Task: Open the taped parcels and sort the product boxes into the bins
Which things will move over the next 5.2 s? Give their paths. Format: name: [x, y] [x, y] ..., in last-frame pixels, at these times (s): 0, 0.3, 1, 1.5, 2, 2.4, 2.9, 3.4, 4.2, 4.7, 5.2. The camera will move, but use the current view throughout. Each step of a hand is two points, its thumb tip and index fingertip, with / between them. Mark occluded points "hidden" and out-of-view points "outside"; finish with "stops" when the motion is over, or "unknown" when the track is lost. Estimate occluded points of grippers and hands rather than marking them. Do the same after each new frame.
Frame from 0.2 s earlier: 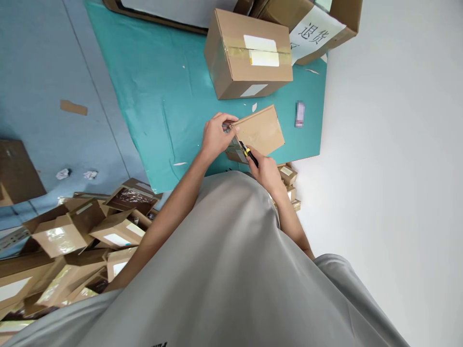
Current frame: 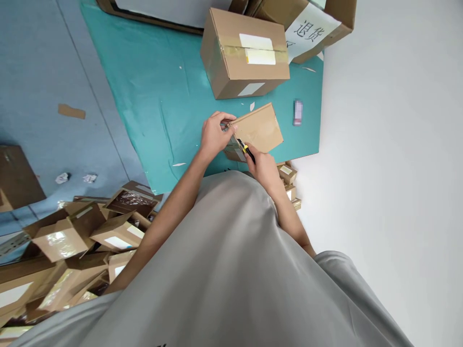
small cardboard parcel with handwriting: [255, 132] [256, 133] [252, 143] [247, 142] [246, 143] [246, 144] [228, 143] [241, 139] [259, 143] stops
yellow and black utility knife: [247, 151] [248, 157] [280, 148] [274, 155] [272, 151] [273, 166] [262, 149] [271, 136] [281, 132] [253, 147] [259, 143]
left hand: [234, 129]/[235, 120] [233, 128]/[235, 119] [235, 122]/[234, 114] [269, 147]/[272, 145] [266, 148]/[273, 143] [266, 149]/[271, 143] [229, 146]/[192, 121] [222, 146]/[200, 138] [247, 152]/[237, 139] [243, 154]/[239, 138] [243, 153]/[235, 139]
right hand: [243, 152]/[242, 141] [247, 162]/[245, 151] [278, 146]/[274, 143] [274, 158]/[273, 149] [273, 157]/[275, 147] [274, 169]/[275, 160] [255, 141]/[257, 145] [268, 129]/[263, 134] [281, 135]/[275, 129] [253, 149]/[248, 146] [258, 146]/[253, 145]

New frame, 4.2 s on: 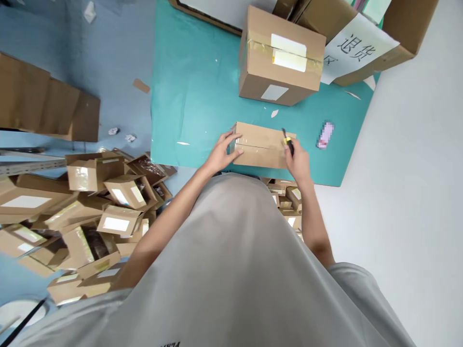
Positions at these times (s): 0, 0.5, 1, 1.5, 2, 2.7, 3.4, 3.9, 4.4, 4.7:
small cardboard parcel with handwriting: [260, 147] [263, 145] [263, 145] [264, 147] [270, 149] [248, 142] [260, 149] stops
yellow and black utility knife: [289, 144] [252, 148] [262, 147] [308, 154] [309, 161] [285, 150] [293, 154] [248, 163] [245, 163] [244, 171]
left hand: [243, 152]/[240, 136] [240, 153]/[243, 136] [241, 151]/[239, 137] [244, 148]/[238, 138] [252, 138]/[243, 123] [224, 136]/[208, 120] [240, 135]/[244, 126] [241, 137]/[246, 130] stops
right hand: [287, 146]/[285, 139] [250, 149]/[248, 146] [259, 150]/[256, 148] [304, 154]/[299, 153] [305, 160]/[299, 156] [284, 145]/[277, 150] [290, 153]/[291, 146] [243, 164]/[248, 154] [242, 165]/[247, 154] [242, 177]/[247, 164]

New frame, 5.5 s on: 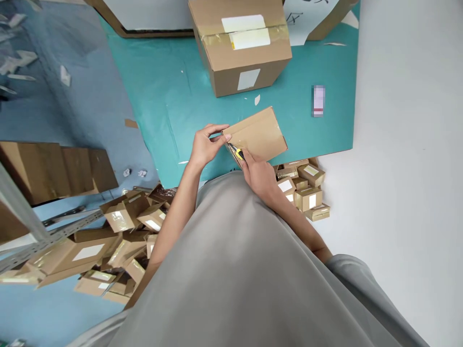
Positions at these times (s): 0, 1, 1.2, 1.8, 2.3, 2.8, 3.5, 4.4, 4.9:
small cardboard parcel with handwriting: [255, 137] [256, 139] [253, 137] [253, 135] [250, 136] [253, 138] [253, 139] [227, 144] [243, 139]
yellow and black utility knife: [240, 155] [290, 146] [292, 145] [288, 139] [286, 134] [287, 155] [288, 153] [267, 140] [277, 138]
left hand: [233, 135]/[228, 127] [239, 125]/[236, 116] [272, 138]/[275, 132] [280, 139]/[280, 134] [279, 138]/[277, 135] [279, 140]/[277, 135] [278, 139]/[277, 135] [187, 146]/[183, 143] [211, 142]/[212, 138]
right hand: [244, 162]/[242, 148] [285, 149]/[284, 144] [286, 149]/[283, 143] [285, 146]/[282, 136] [285, 143]/[282, 136] [287, 163]/[286, 156] [287, 158]/[285, 148] [261, 132]/[262, 139] [276, 136]/[276, 142]

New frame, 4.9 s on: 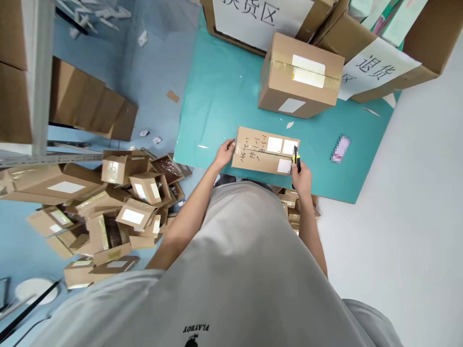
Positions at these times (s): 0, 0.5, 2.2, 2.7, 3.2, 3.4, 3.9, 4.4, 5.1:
small cardboard parcel with handwriting: [265, 151] [263, 153] [249, 144] [249, 143] [257, 143] [260, 143] [259, 147] [258, 151] [266, 149]
yellow and black utility knife: [297, 164] [295, 168] [270, 169] [275, 162] [293, 157] [293, 159] [293, 165] stops
left hand: [237, 142]/[239, 139] [238, 151]/[238, 143] [233, 137]/[219, 118] [222, 138]/[218, 125] unknown
right hand: [295, 162]/[293, 167] [292, 157]/[289, 166] [272, 161]/[267, 165] [282, 155]/[275, 158] [291, 151]/[293, 147] [276, 148]/[280, 134] [287, 120]/[291, 134] [266, 145]/[263, 144] [288, 162]/[285, 162]

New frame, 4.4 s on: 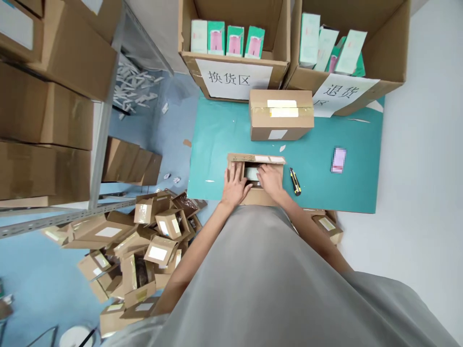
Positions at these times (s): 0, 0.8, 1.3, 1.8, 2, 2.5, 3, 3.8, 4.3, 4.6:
green and pink product box: [253, 173] [253, 173] [253, 173] [256, 176] [254, 179] [270, 175] [259, 173] [208, 186] [275, 158] [287, 148]
left hand: [251, 184]/[248, 181] [238, 181]/[239, 174] [263, 189]/[262, 187] [249, 194]/[247, 187] [244, 192]/[242, 187] [253, 187]/[250, 163] [236, 172]/[233, 156] [200, 104]/[228, 106] [238, 164]/[250, 168] [256, 167]/[248, 155]
right hand: [261, 171]/[259, 170] [282, 183]/[281, 183] [268, 176]/[263, 161] [247, 177]/[242, 169] [255, 181]/[249, 170] [268, 168]/[292, 126] [283, 153]/[284, 137] [217, 189]/[233, 167] [253, 169]/[256, 161] [275, 165]/[276, 141]

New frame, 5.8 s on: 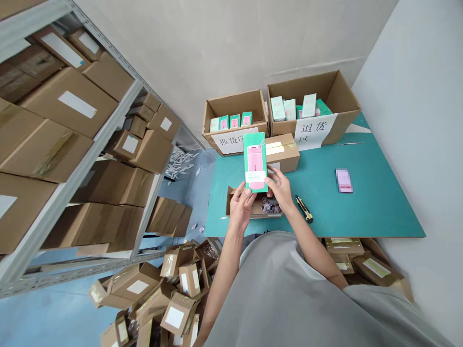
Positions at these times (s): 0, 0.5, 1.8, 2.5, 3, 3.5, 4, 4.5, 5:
green and pink product box: [255, 163] [262, 165] [259, 171] [262, 171] stops
left hand: [250, 188]/[245, 181] [259, 192]/[247, 182] [254, 192]/[253, 189] [265, 196]/[244, 186] [256, 193]/[249, 187] [260, 196]/[244, 187] [258, 195]/[248, 189] [267, 199]/[244, 187] [259, 196]/[248, 189]
right hand: [263, 177]/[264, 164] [264, 177]/[273, 162] [265, 178]/[269, 166] [262, 180]/[271, 162] [268, 177]/[272, 161] [267, 178]/[275, 162] [267, 177]/[272, 161] [266, 179]/[283, 161] [270, 177]/[278, 162]

